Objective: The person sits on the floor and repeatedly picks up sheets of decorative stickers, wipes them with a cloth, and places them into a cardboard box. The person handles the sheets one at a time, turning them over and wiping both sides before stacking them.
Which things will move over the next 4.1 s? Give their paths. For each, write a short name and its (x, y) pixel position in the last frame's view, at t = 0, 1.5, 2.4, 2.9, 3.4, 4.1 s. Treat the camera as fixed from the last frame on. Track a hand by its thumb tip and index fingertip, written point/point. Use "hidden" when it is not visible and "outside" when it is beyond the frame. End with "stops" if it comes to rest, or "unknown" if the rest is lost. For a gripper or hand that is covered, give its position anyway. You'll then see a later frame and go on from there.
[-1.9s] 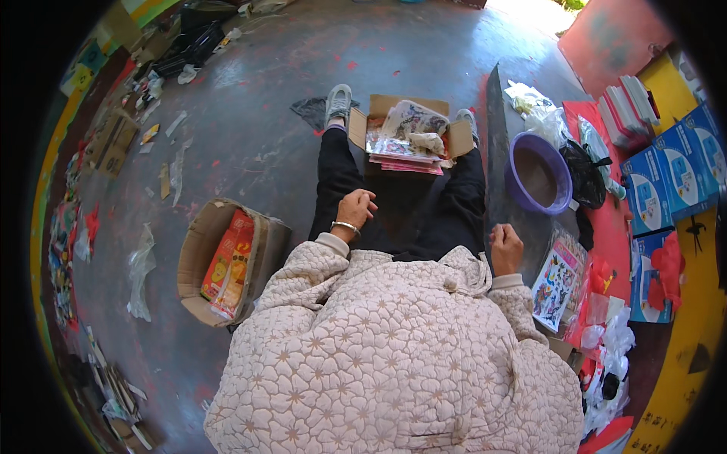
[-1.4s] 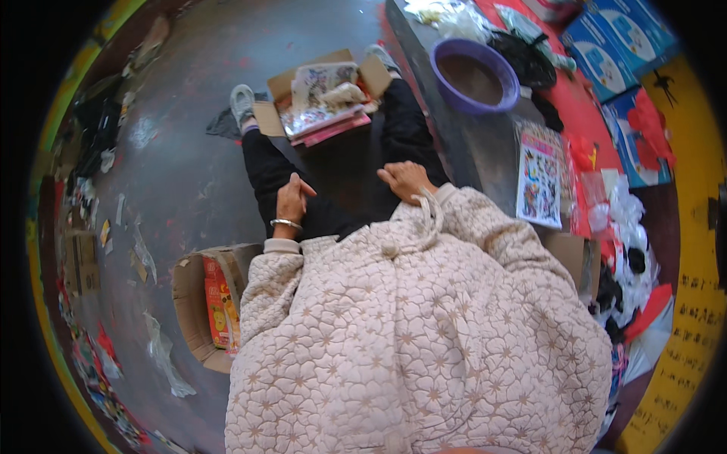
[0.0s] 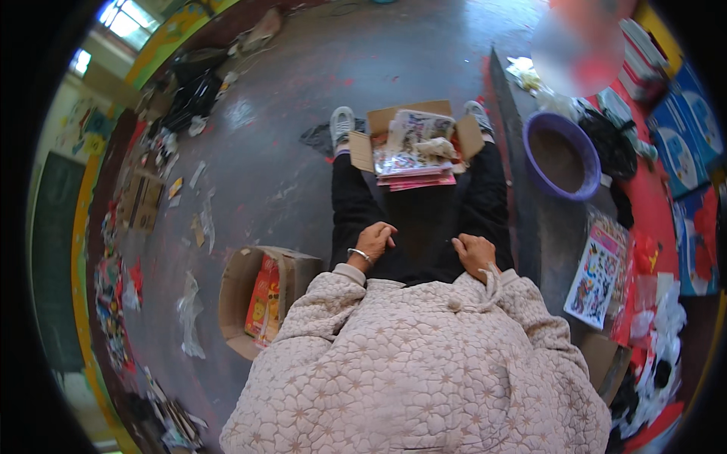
left hand: (387, 228)/(393, 232) (383, 298)/(471, 295) (391, 279)/(452, 300) (367, 271)/(432, 292) (332, 271)/(403, 300) (378, 402)/(531, 390)

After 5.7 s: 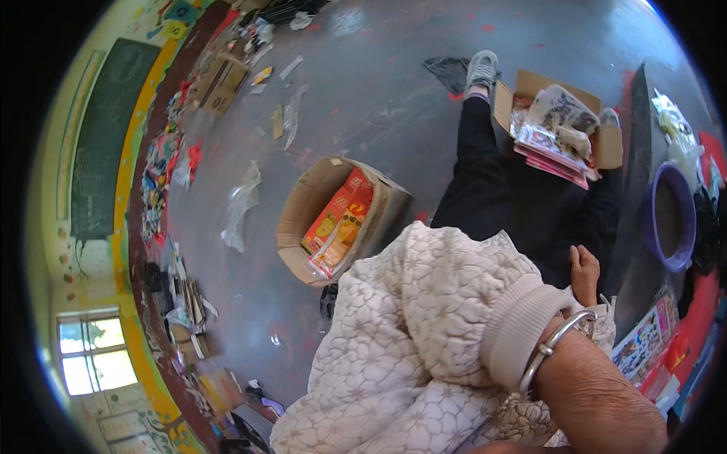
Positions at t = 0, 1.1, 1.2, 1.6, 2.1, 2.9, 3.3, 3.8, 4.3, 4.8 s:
right hand: (574, 247)/(575, 261) (593, 244)/(600, 255) (592, 246)/(598, 256) (603, 257)/(610, 267) (572, 204)/(580, 210) (559, 211)/(566, 215) stops

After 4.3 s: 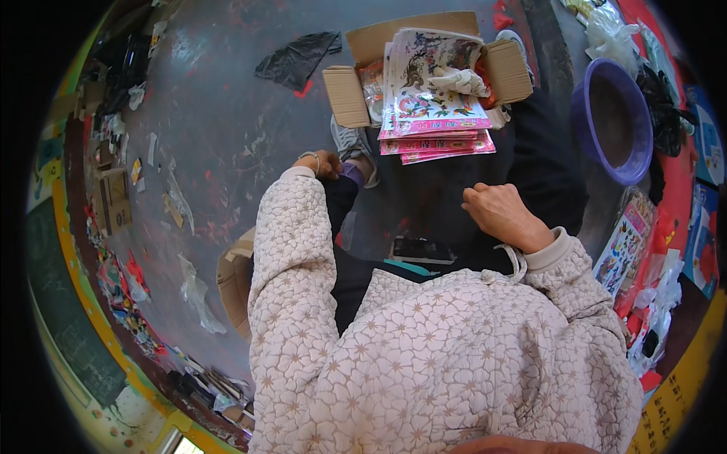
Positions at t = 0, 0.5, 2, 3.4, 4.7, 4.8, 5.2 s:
crumpled off-white cloth: (459, 82) (459, 82) (459, 82) (493, 45) hidden hidden hidden
left hand: (335, 178)/(339, 170) (336, 166)/(327, 162) (364, 59)/(367, 56) (464, 145)/(462, 104) (455, 197)/(452, 175) (457, 196)/(456, 176) (468, 188)/(461, 172)
right hand: (468, 206)/(477, 204) (466, 210)/(472, 206) (484, 214)/(500, 211) (485, 20)/(485, 26) (466, 140)/(467, 136) (472, 143)/(468, 137) (485, 102)/(484, 99)

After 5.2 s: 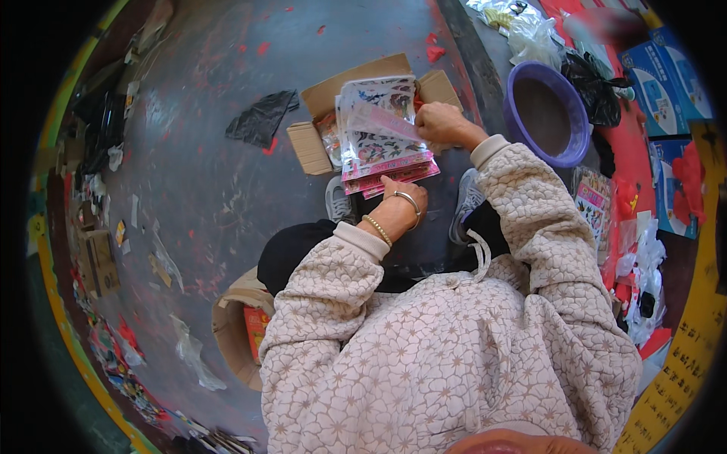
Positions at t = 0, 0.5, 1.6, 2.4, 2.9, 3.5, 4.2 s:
crumpled off-white cloth: hidden hidden (504, 98) (495, 72) (444, 64) (457, 95) hidden
dragon sticker sheet with pink header: (381, 117) (417, 87) (345, 74) (338, 79) (420, 57) (396, 117) (388, 121)
left hand: (422, 207)/(415, 195) (405, 137)/(396, 130) (319, 94)/(331, 77) (288, 90)/(319, 70) (362, 146)/(359, 60) (333, 120)/(343, 108) (354, 124)/(361, 115)
right hand: (423, 131)/(422, 128) (464, 94)/(456, 83) (487, 65)/(482, 56) (499, 44)/(493, 46) (434, 64)/(440, 59) (452, 65)/(446, 71) (432, 142)/(433, 143)

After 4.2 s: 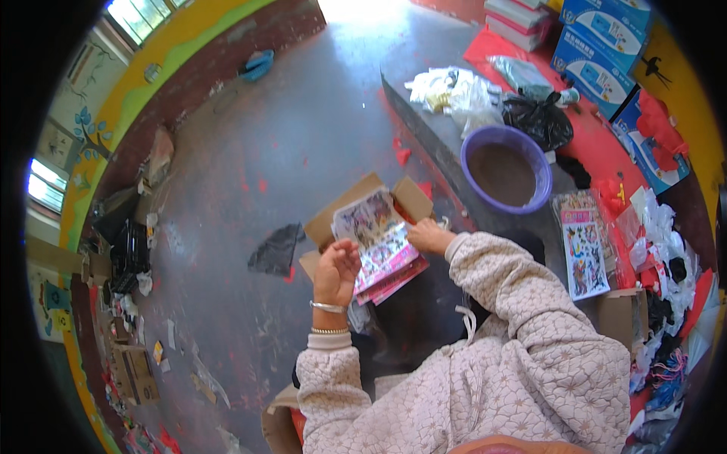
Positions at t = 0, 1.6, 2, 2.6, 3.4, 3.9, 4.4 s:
crumpled off-white cloth: hidden (412, 232) (406, 229) (395, 200) (388, 221) (360, 238) (408, 204)
dragon sticker sheet with pink header: (375, 235) (366, 225) (360, 226) (341, 208) (308, 210) (309, 208) (325, 205)
right hand: (416, 240)/(418, 240) (405, 201)/(403, 201) (399, 205)/(401, 203) (399, 179)/(396, 178) (378, 207)/(370, 199) (365, 247)/(361, 238) (421, 148)/(378, 164)

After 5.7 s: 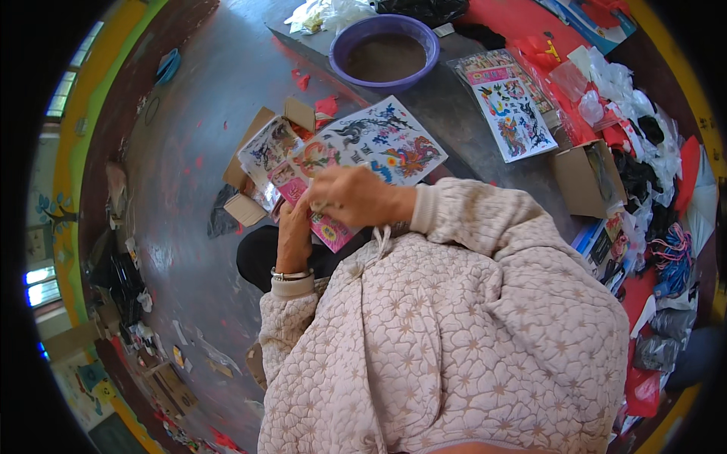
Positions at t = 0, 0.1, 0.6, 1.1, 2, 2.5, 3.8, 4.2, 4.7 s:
crumpled off-white cloth: (318, 200) (319, 191) (434, 134) (440, 124) (455, 101) hidden (366, 137) (405, 90) (346, 167)
dragon sticker sheet with pink header: (361, 162) (352, 163) (347, 175) (368, 169) (379, 184) (392, 166) (336, 171) (341, 170) (343, 173)
left hand: (310, 192)/(319, 191) (304, 196)/(313, 199) (302, 206)/(309, 208) (316, 204)/(324, 208) (315, 205)/(322, 198) (334, 197)/(340, 197) (286, 186)/(302, 177) (278, 196)/(294, 187) (283, 196)/(298, 187)
right hand: (325, 200)/(318, 188) (329, 200)/(323, 193) (431, 118)/(432, 117) (313, 188)/(307, 180) (445, 79)/(445, 79) (327, 164)/(318, 159) (365, 130)/(358, 124) (415, 96)/(399, 63) (341, 174)/(333, 155)

